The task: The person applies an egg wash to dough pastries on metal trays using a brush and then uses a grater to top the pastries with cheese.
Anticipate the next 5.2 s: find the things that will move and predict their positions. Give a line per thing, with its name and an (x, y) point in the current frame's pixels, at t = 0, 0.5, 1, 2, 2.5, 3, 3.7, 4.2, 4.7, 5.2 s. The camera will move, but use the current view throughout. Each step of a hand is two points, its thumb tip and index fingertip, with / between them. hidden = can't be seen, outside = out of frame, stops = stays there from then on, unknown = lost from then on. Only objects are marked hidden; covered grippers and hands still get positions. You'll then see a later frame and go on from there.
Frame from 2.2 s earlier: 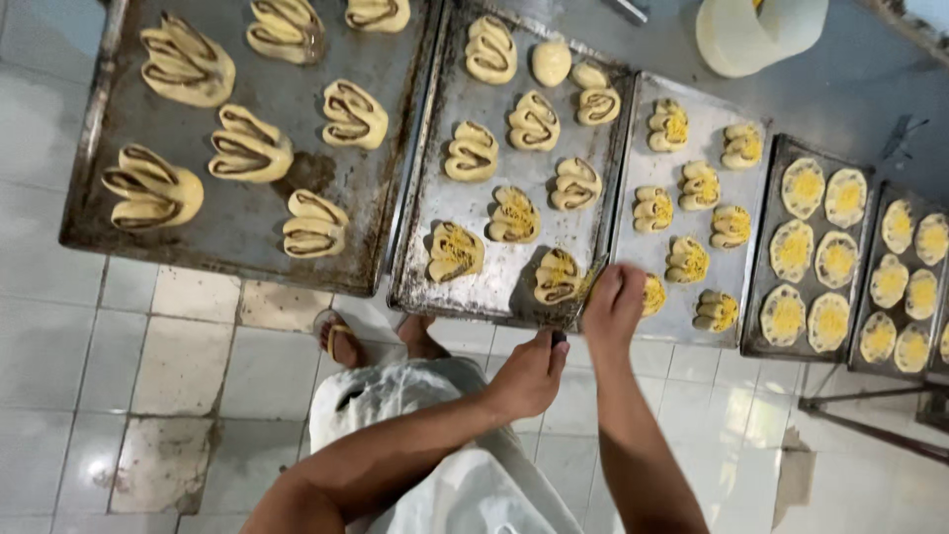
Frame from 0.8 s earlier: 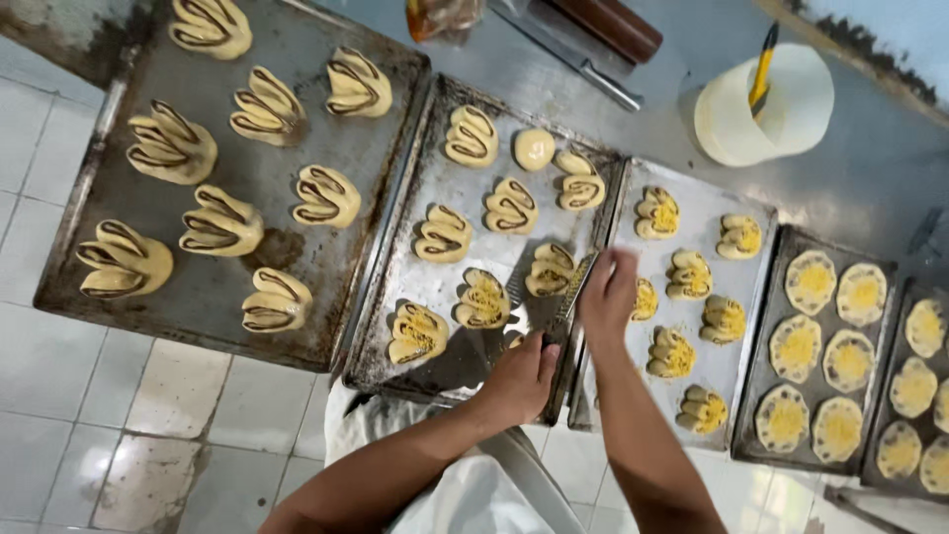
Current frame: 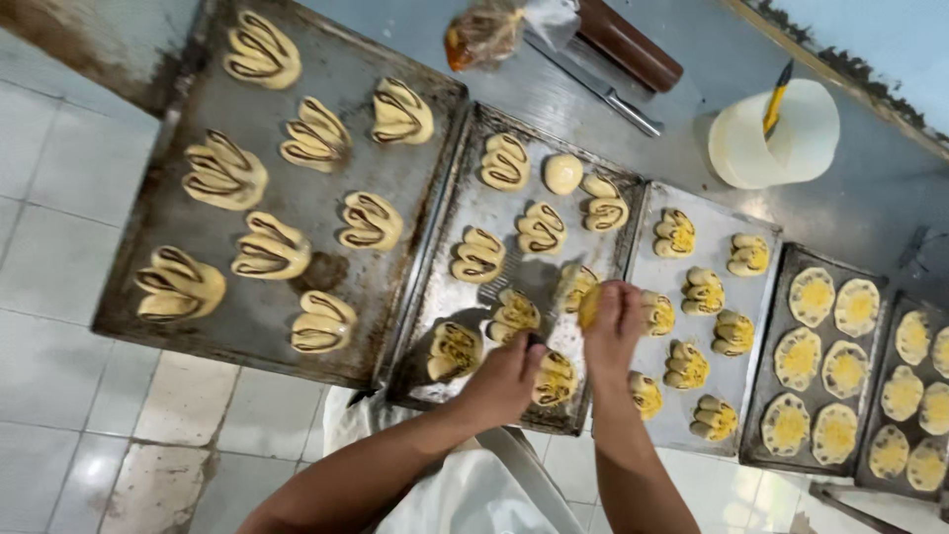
flat metal grater with black handle: (555, 306) (489, 275) (487, 268) hidden hidden hidden (541, 263) (551, 254) (510, 181) (512, 175)
small yellow block of cheese: (590, 306) hidden hidden hidden hidden hidden (555, 254) (572, 241) hidden hidden
left hand: (540, 349)/(534, 350) (479, 325)/(479, 325) (474, 318)/(470, 324) unknown
right hand: (608, 293)/(603, 291) (521, 240)/(520, 240) (526, 241)/(527, 241) unknown

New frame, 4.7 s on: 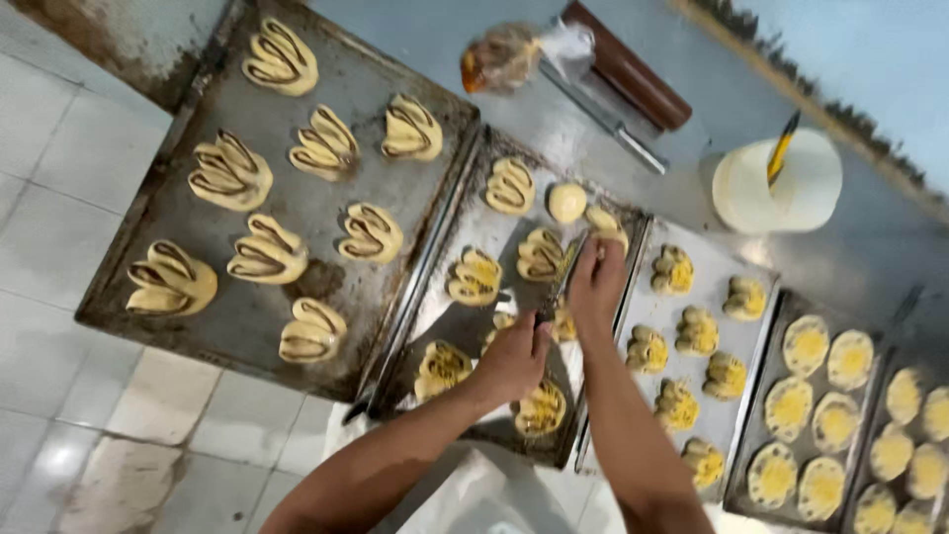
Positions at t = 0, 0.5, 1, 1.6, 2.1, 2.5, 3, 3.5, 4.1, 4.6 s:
flat metal grater with black handle: (564, 276) (564, 267) (563, 281) (536, 193) (537, 174) (557, 201) (626, 239) (616, 242) (620, 250) (597, 251)
small yellow block of cheese: hidden hidden hidden hidden hidden (593, 190) hidden hidden hidden (654, 246)
left hand: (549, 326)/(542, 328) (547, 315)/(540, 321) (550, 319)/(543, 319) (524, 243)/(518, 252) (523, 233)/(517, 240) (541, 248)/(536, 260) (604, 281)/(594, 284) (602, 278)/(593, 281) (606, 287)/(596, 295) (578, 287)/(572, 293)
right hand: (590, 243)/(591, 244) (595, 243)/(594, 245) (599, 248)/(598, 250) (566, 163)/(566, 170) (570, 154)/(567, 159) (609, 168)/(608, 173) (662, 214)/(660, 219) (649, 212)/(648, 218) (652, 228)/(651, 232) (682, 239)/(657, 229)

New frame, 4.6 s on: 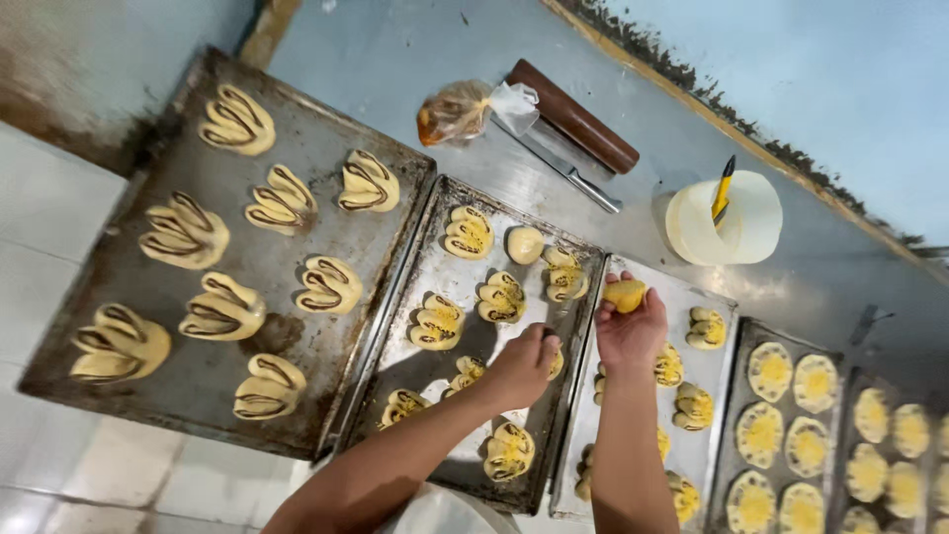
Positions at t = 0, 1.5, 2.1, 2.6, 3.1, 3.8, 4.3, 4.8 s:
flat metal grater with black handle: (569, 304) (204, 427) (202, 427) (207, 440) (134, 363) (161, 343) (158, 353) outside
left hand: (552, 341)/(548, 346) (148, 506)/(162, 493) (154, 499)/(165, 490) (165, 501)/(181, 490) (104, 438)/(124, 434) (130, 427)/(150, 430) (126, 430)/(150, 427) outside/(2, 474)
right hand: (650, 288)/(626, 279) (265, 390)/(276, 390) (269, 384)/(277, 383) (283, 394)/(293, 392) (230, 311)/(244, 311) (253, 294)/(265, 294) (268, 289)/(277, 299) (98, 327)/(117, 329)

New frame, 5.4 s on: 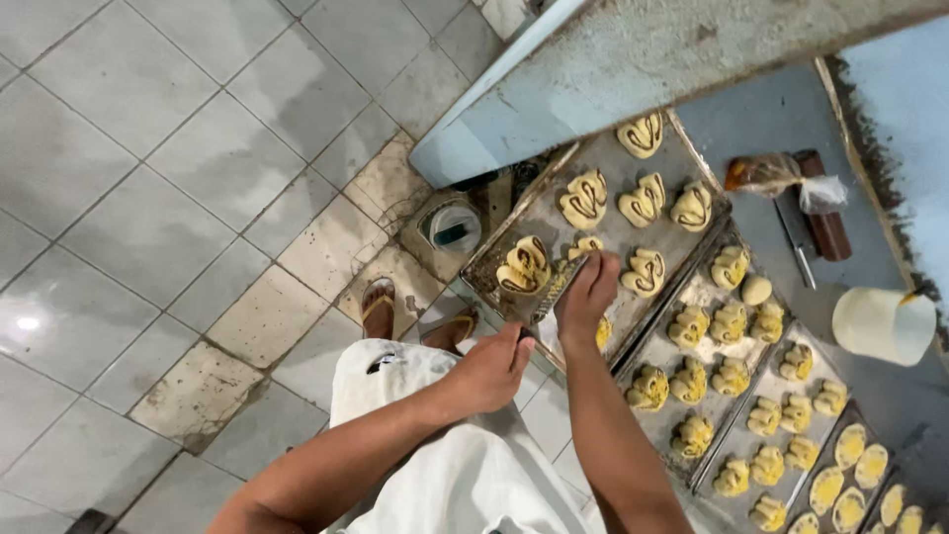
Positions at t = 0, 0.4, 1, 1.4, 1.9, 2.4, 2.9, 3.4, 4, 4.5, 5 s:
flat metal grater with black handle: (555, 292) (571, 294) (600, 225) (592, 222) (640, 233) (662, 294) (666, 298) (674, 299) (605, 228) (601, 218) (651, 228)
small yellow block of cheese: hidden (597, 281) (623, 259) (641, 244) (664, 225) (671, 249) (678, 272) (684, 293) hidden hidden hidden
left hand: (530, 345)/(521, 345) (542, 339)/(531, 339) (578, 273)/(561, 277) (572, 262)/(556, 263) (612, 279)/(593, 285) (638, 335)/(621, 335) (646, 328)/(626, 329) (651, 328)/(629, 321) (592, 278)/(577, 279) (584, 272)/(570, 279) (633, 272)/(618, 276)
right hand: (585, 276)/(579, 276) (622, 264)/(610, 264) (636, 198)/(624, 210) (628, 193)/(619, 204) (696, 212)/(678, 216) (689, 279)/(680, 281) (694, 274)/(685, 282) (713, 267)/(698, 272) (629, 199)/(621, 209) (632, 187)/(623, 195) (681, 203)/(673, 211)

